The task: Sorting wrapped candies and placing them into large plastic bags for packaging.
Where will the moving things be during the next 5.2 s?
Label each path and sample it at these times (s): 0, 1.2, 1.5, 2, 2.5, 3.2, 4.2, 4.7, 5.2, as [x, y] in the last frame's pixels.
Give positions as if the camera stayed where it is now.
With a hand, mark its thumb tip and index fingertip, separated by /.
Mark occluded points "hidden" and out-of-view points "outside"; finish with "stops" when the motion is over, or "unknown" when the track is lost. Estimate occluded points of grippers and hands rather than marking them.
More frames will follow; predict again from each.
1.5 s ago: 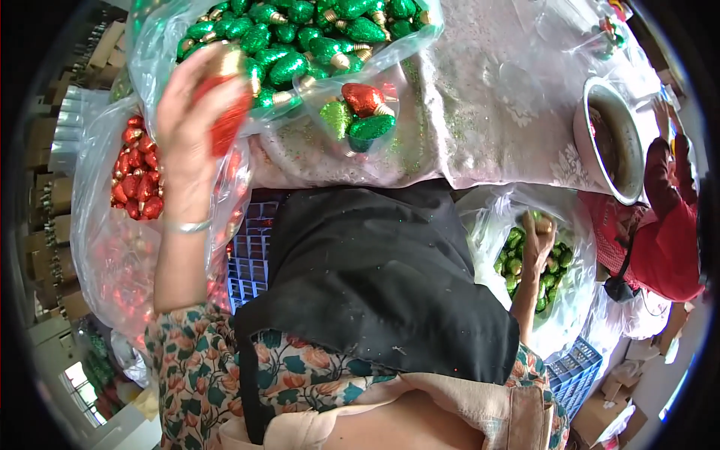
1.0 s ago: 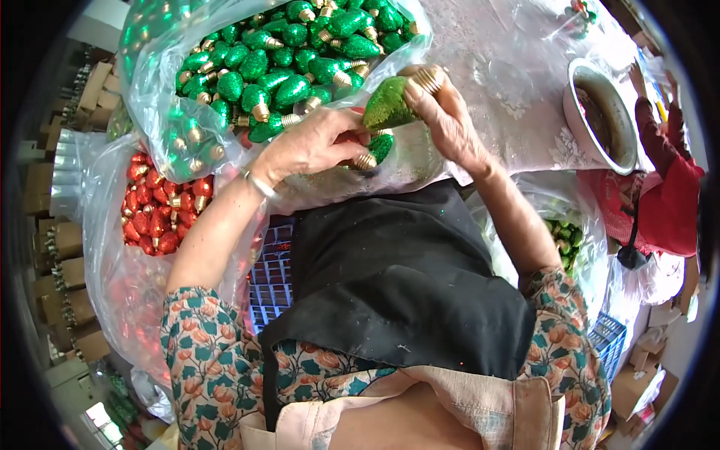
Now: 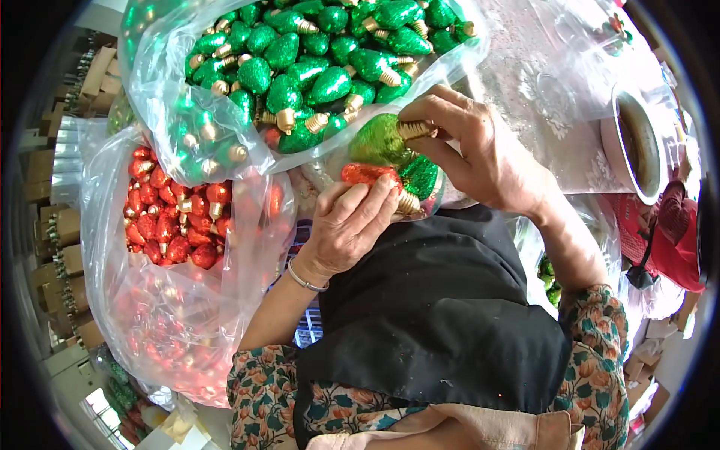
clear plastic tub: [388, 186] [388, 186] [388, 186] [388, 186] [388, 186] [388, 186] [553, 101] outside outside
red glitter bulb ornament: [374, 180] [373, 167] [370, 166] [370, 173] [372, 173] [371, 182] [529, 64] outside hidden
lime glitter bulb ornament: [382, 139] [432, 193] [432, 193] [432, 193] [432, 193] [432, 193] [579, 82] hidden hidden
green glitter bulb ornament: hidden hidden hidden [365, 62] [381, 119] [389, 140] [549, 49] outside hidden
left hand: [382, 210]/[390, 191] [395, 207]/[403, 177] [406, 220]/[413, 174] [412, 227]/[423, 179] [415, 224]/[425, 181] [407, 222]/[416, 179] [334, 186]/[312, 147] [286, 203]/[274, 188] [161, 221]/[154, 219]
right hand: [416, 142]/[415, 121] [406, 131]/[423, 121] [391, 135]/[393, 119] [356, 61]/[367, 37] [400, 142]/[364, 89] [415, 137]/[422, 108] [549, 93]/[564, 91] outside [568, 61]/[587, 62]

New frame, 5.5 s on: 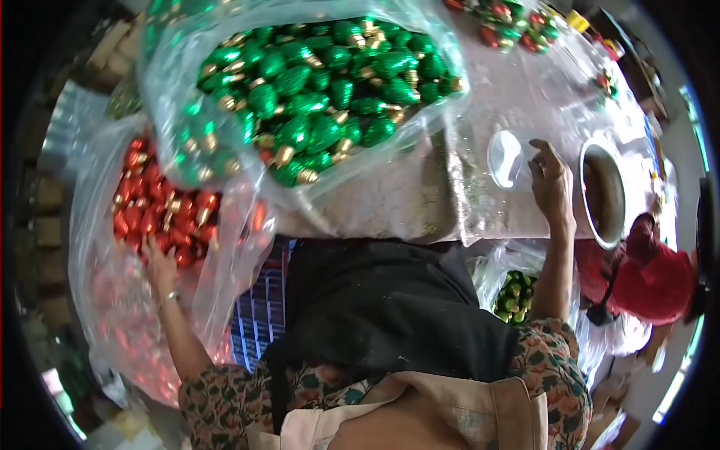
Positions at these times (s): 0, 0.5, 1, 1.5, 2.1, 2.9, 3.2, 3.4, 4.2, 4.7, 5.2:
clear plastic tub: [510, 160] [390, 178] [398, 182] [398, 182] [398, 182] [398, 182] [398, 182] [400, 179] [389, 201] [393, 205] [398, 204]
red glitter bulb ornament: hidden [129, 240] [350, 256] [318, 219] [279, 169] [388, 207] [381, 229] [381, 229] [381, 229] [362, 231] [365, 218]
lime glitter bulb ornament: hidden hidden hidden hidden hidden [422, 159] [410, 209] stops
green glitter bulb ornament: hidden hidden hidden hidden [295, 124] [378, 125] [396, 224] stops
left hand: [169, 249]/[149, 237] [136, 235]/[121, 226] [261, 188]/[252, 183] [366, 253]/[358, 232] [314, 139]/[294, 99] [411, 144]/[372, 103] [385, 198]/[372, 170] [368, 211]/[363, 198] [350, 198]/[356, 192] [359, 198]/[366, 188] [361, 192]/[367, 184]
right hand: [534, 162]/[533, 141] [401, 211]/[387, 188] [498, 264]/[502, 258] [521, 284]/[521, 282] [475, 288]/[474, 288] [411, 194]/[449, 149] [435, 207]/[451, 182] [447, 214]/[455, 199] [373, 192]/[373, 187] [388, 195]/[386, 190] [387, 192]/[387, 188]

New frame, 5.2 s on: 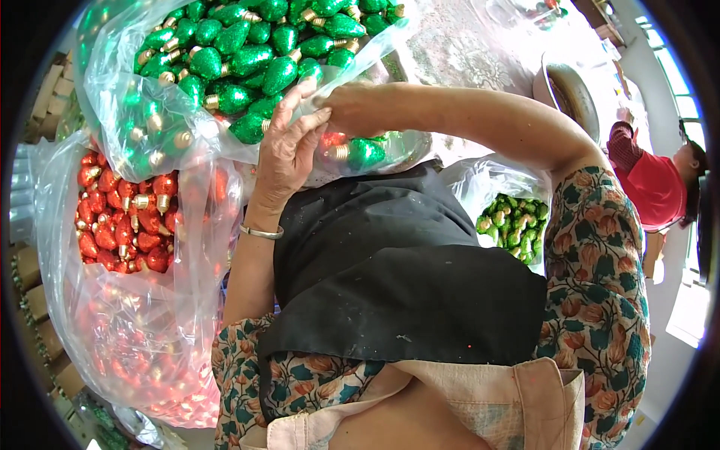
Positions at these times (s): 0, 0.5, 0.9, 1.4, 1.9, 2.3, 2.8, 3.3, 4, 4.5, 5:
clear plastic tub: [366, 135] [370, 134] [369, 133] [372, 133] [378, 135] [368, 122] [363, 122] [369, 121] [390, 123] [397, 136] [396, 140]
red glitter bulb ornament: [334, 139] [329, 139] [329, 139] [337, 133] [342, 130] [340, 121] [349, 124] [355, 124] [363, 119] [372, 138] [372, 135]
left hand: [324, 123]/[329, 111] [326, 124]/[332, 110] [329, 125]/[338, 112] [334, 125]/[343, 111] [332, 126]/[337, 113] [327, 124]/[332, 112] [340, 125]/[342, 116] [344, 123]/[345, 114] [346, 128]/[355, 119] [380, 161]/[379, 146] [389, 179]/[384, 172]
right hand: [351, 127]/[350, 123] [389, 137]/[359, 135] [391, 134]/[360, 127] [381, 138]/[379, 133] [366, 139]/[368, 134] [361, 138]/[358, 134] [376, 142]/[366, 137] [364, 122]/[357, 110] [409, 129]/[368, 108] [412, 150]/[384, 140] [402, 145]/[375, 136]

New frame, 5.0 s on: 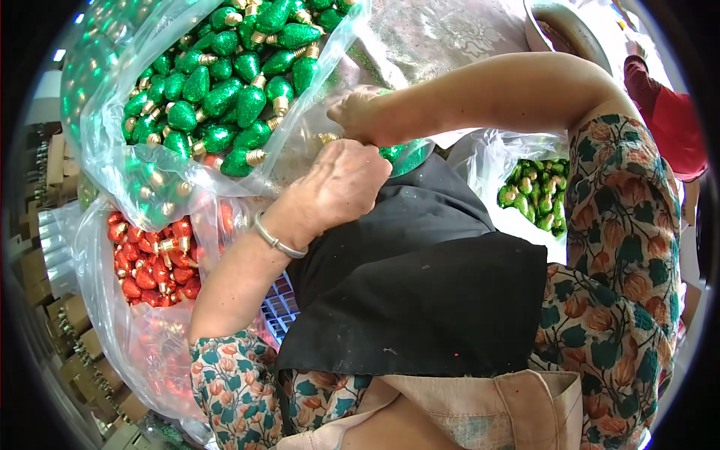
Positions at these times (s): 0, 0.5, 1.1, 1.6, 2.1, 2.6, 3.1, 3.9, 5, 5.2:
clear plastic tub: [377, 137] [382, 132] [393, 139] [396, 141] [386, 139] [363, 115] [335, 132] stops
red glitter bulb ornament: [355, 138] [351, 136] [365, 136] [357, 130] [349, 124] [341, 117] [318, 144] stops
lime glitter bulb ornament: hidden hidden hidden hidden hidden hidden hidden hidden [358, 26] [371, 43]
red glitter bulb ornament: hidden hidden hidden hidden hidden hidden hidden hidden [178, 237] [158, 274]
left hand: [375, 182]/[369, 176] [356, 166]/[354, 169] [357, 159]/[361, 160] [356, 153]/[362, 154] [352, 156]/[353, 157] [342, 153]/[345, 152] [310, 167]/[308, 162] [334, 158]/[345, 125] [187, 229]/[172, 224] [164, 269]/[152, 266]
right hand: [394, 136]/[366, 132] [385, 132]/[360, 133] [399, 125]/[385, 121] [406, 127]/[395, 124] [380, 129]/[374, 123] [376, 111]/[373, 110] [333, 126]/[328, 124] [492, 200]/[504, 186] [317, 33]/[312, 19] [274, 96]/[246, 85]

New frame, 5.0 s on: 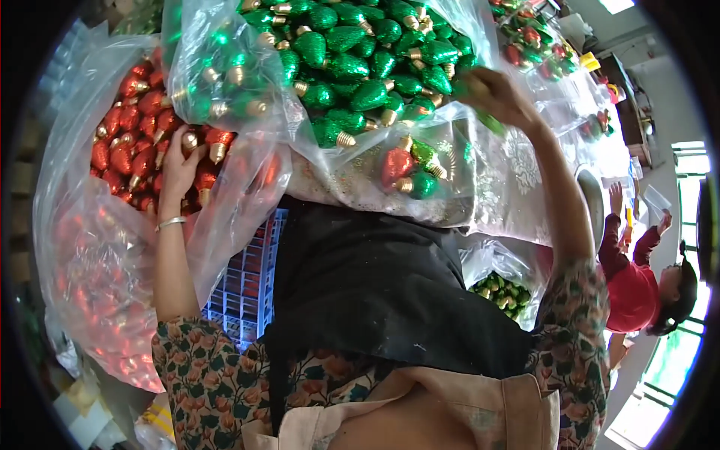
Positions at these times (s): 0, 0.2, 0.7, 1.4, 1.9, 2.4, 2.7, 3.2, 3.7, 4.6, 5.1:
clear plastic tub: [414, 163] [414, 163] [414, 163] [414, 163] [414, 163] [430, 196] [433, 195] [431, 187] [415, 185] stops
lime glitter bulb ornament: [488, 117] [495, 138] [513, 217] [486, 205] [500, 201] [502, 184] [513, 190] hidden hidden [446, 192] [425, 174]
red glitter bulb ornament: [189, 144] [148, 164] [394, 130] [416, 188] [444, 198] [443, 204] [446, 206] [450, 202] [420, 179] stops
green glitter bulb ornament: [370, 94] [368, 97] [501, 171] [477, 155] [441, 149] [414, 161] [425, 159] [428, 169] hidden hidden [407, 153]
left hand: [203, 144]/[191, 127] [157, 164]/[146, 150] [391, 148]/[392, 101] [433, 159]/[439, 156] [443, 224]/[433, 203] [423, 228]/[418, 222] [428, 225]/[426, 218] [424, 223]/[422, 215] [421, 216]/[429, 204] [412, 230]/[412, 201] [407, 224]/[406, 211]
right hand: [462, 96]/[464, 82] [385, 105]/[368, 75] [507, 198]/[494, 155] [498, 181]/[473, 155] [471, 183]/[463, 144] [446, 187]/[452, 158] [453, 193]/[441, 150] [466, 179]/[470, 164] [432, 183]/[437, 181] [458, 168]/[471, 162] [442, 181]/[457, 175]

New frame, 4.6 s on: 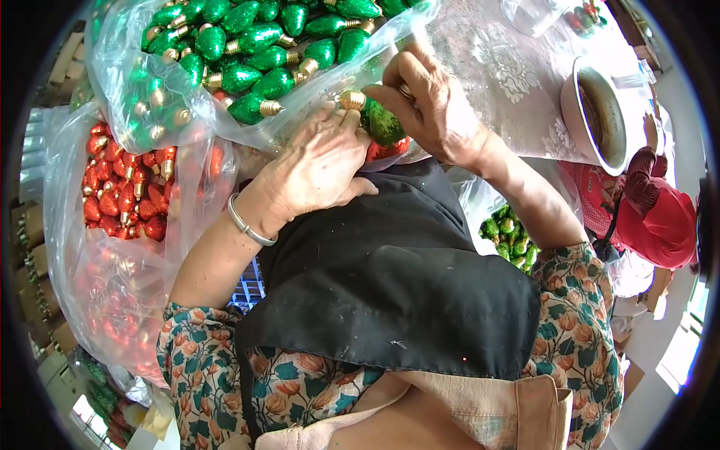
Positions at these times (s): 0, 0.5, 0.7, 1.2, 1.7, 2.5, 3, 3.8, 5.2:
clear plastic tub: [371, 126] [360, 128] [357, 125] [347, 104] stops
lime glitter bulb ornament: [381, 121] [348, 109] [333, 113] [325, 111] [316, 109] [316, 109] [316, 109] [316, 109] hidden
lime glitter bulb ornament: hidden hidden hidden hidden hidden hidden [432, 60] [429, 94] [358, 31]
red glitter bulb ornament: hidden hidden hidden hidden hidden [155, 227] [154, 151] [310, 78] [342, 78]
green glitter bulb ornament: hidden hidden hidden hidden hidden outside [401, 19] [356, 96] [356, 116]
left hand: [366, 176]/[355, 144] [352, 172]/[345, 158] [353, 164]/[347, 149] [393, 134]/[412, 99] [327, 111]/[352, 66] [165, 236]/[154, 220] [160, 171]/[132, 140] [303, 92]/[294, 72] [361, 121]/[348, 87]
right hand: [377, 89]/[392, 76] [365, 111]/[381, 97] [366, 143]/[368, 127] [541, 92]/[536, 91] [495, 225]/[502, 218] [340, 7]/outside [420, 5]/[407, 7] [347, 103]/[338, 65] [351, 33]/[355, 22]

